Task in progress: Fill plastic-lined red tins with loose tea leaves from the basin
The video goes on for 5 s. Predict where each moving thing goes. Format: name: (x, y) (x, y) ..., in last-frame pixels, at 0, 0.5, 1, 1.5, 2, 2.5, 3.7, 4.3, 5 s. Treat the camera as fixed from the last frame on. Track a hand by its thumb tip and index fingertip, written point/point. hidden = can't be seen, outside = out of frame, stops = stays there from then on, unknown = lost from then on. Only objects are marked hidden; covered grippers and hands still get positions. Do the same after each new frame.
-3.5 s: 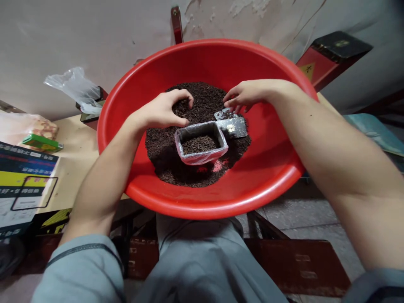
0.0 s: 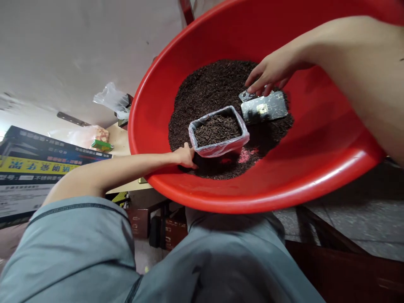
right hand: (243, 92)/(244, 91) (244, 91)/(243, 91) (240, 101)/(243, 97) (241, 103)/(239, 99) (242, 102)/(240, 99) (242, 99)/(239, 96) (195, 138)/(188, 119) (197, 140)/(183, 124) (194, 133)/(173, 118)

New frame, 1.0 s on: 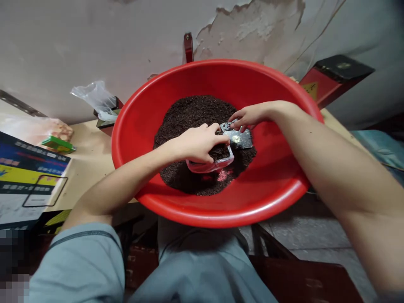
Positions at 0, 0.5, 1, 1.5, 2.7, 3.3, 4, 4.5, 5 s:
left hand: (209, 158)/(225, 145) (221, 155)/(225, 142) (218, 146)/(221, 139) (217, 143)/(228, 139) (185, 123)/(183, 133) (176, 114)/(175, 121) (167, 134)/(173, 126) (175, 141)/(177, 132) (187, 150)/(186, 151)
right hand: (225, 130)/(225, 127) (225, 131)/(222, 128) (226, 131)/(223, 128) (226, 129)/(223, 126) (187, 154)/(181, 135) (190, 156)/(177, 139) (192, 149)/(173, 132) (196, 171)/(174, 144) (202, 172)/(178, 141)

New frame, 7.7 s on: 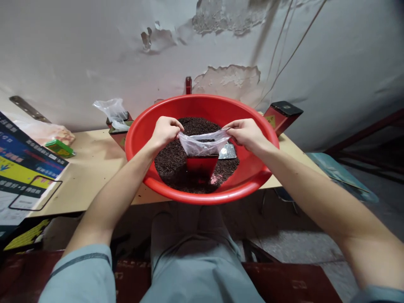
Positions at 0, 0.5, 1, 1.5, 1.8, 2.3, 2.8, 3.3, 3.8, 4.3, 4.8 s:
clear plastic liner bag: (203, 143) (207, 147) (202, 152) (202, 156) (202, 159) (203, 159) (202, 154) (208, 156) (208, 156) (207, 155) hidden
rectangular metal lid: (227, 151) (227, 151) hidden hidden hidden hidden hidden hidden (225, 147) (217, 136) (202, 152)
left hand: (176, 135)/(184, 134) (186, 148)/(184, 130) (202, 147)/(203, 137) (200, 162)/(206, 159) (206, 158)/(211, 158) (207, 158)/(211, 155) (190, 164)/(208, 144) (195, 161)/(209, 158) (193, 173)/(208, 160) (193, 172)/(209, 160) (196, 170)/(203, 165)
right hand: (226, 136)/(219, 134) (234, 153)/(227, 135) (203, 150)/(204, 151) (209, 166)/(206, 166) (213, 159)/(207, 162) (204, 153)/(210, 153) (209, 160)/(214, 161) (216, 163)/(209, 162) (230, 147)/(220, 137) (223, 148)/(219, 129) (204, 161)/(199, 143)

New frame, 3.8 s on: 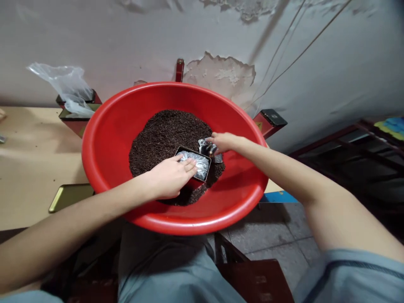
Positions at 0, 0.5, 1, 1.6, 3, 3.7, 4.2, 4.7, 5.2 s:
red tea tin: (192, 171) (192, 171) (191, 178) (184, 170) (278, 146) (272, 134) stops
rectangular metal lid: (212, 151) (205, 138) (188, 159) (184, 163) (295, 133) (282, 129) stops
red tea tin: (76, 123) (76, 123) (76, 123) (76, 123) (76, 123) (76, 123) (78, 128) (80, 132) (54, 152)
clear plastic liner bag: (78, 109) (78, 109) (78, 109) (78, 109) (78, 109) (78, 109) (78, 109) (78, 109) (25, 155)
left hand: (176, 185)/(195, 169) (177, 184)/(196, 169) (181, 184)/(190, 176) (175, 178)/(188, 146) (283, 139)/(288, 132) (256, 128)/(263, 119) (87, 134)/(99, 129) (47, 114)/(56, 103) (64, 123)/(66, 121)
right hand: (218, 152)/(208, 139) (211, 152)/(208, 130) (191, 171)/(186, 147) (182, 181)/(184, 150) (283, 140)/(294, 129) (262, 120)/(264, 102) (95, 144)/(93, 125) (77, 134)/(78, 131) (33, 156)/(45, 158)

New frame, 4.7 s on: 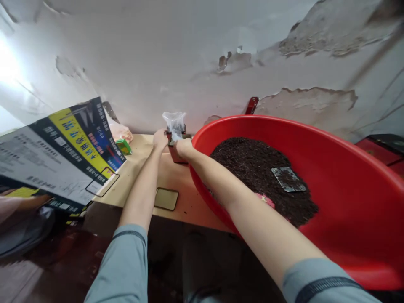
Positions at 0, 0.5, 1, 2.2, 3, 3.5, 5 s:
red tea tin: (179, 151) (170, 162) (210, 151) (258, 190) (266, 216) (266, 216) (248, 188)
clear plastic liner bag: (175, 138) (159, 163) (229, 136) (254, 177) (260, 191) (262, 195) (247, 172)
left hand: (165, 138)/(168, 132) (171, 144)/(171, 143) (177, 144)/(177, 145) (250, 164)/(245, 165) (240, 185)/(254, 165) (230, 189)/(241, 179) (227, 181)/(233, 162)
right hand: (179, 152)/(177, 150) (170, 164)/(169, 166) (257, 167)/(242, 163) (264, 173)/(262, 172) (265, 182)/(259, 171) (270, 185)/(268, 183) (261, 188)/(252, 173)

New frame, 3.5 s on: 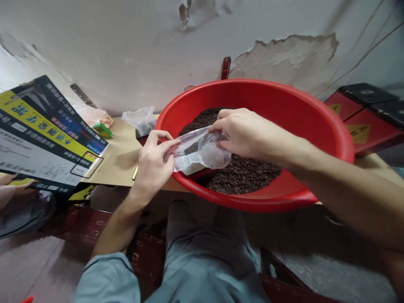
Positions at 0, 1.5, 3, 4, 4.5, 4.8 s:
red tea tin: (201, 171) (203, 151) (206, 148) stops
clear plastic liner bag: (201, 151) (205, 137) (207, 137) (205, 140) stops
left hand: (173, 150)/(183, 140) (186, 147)/(193, 129) (186, 130)/(190, 130) (186, 149)/(186, 141) (186, 146)/(189, 143) (189, 148)/(190, 144)
right hand: (212, 143)/(210, 142) (217, 150)/(210, 137) (224, 142)/(211, 137) (257, 131)/(256, 129) unknown

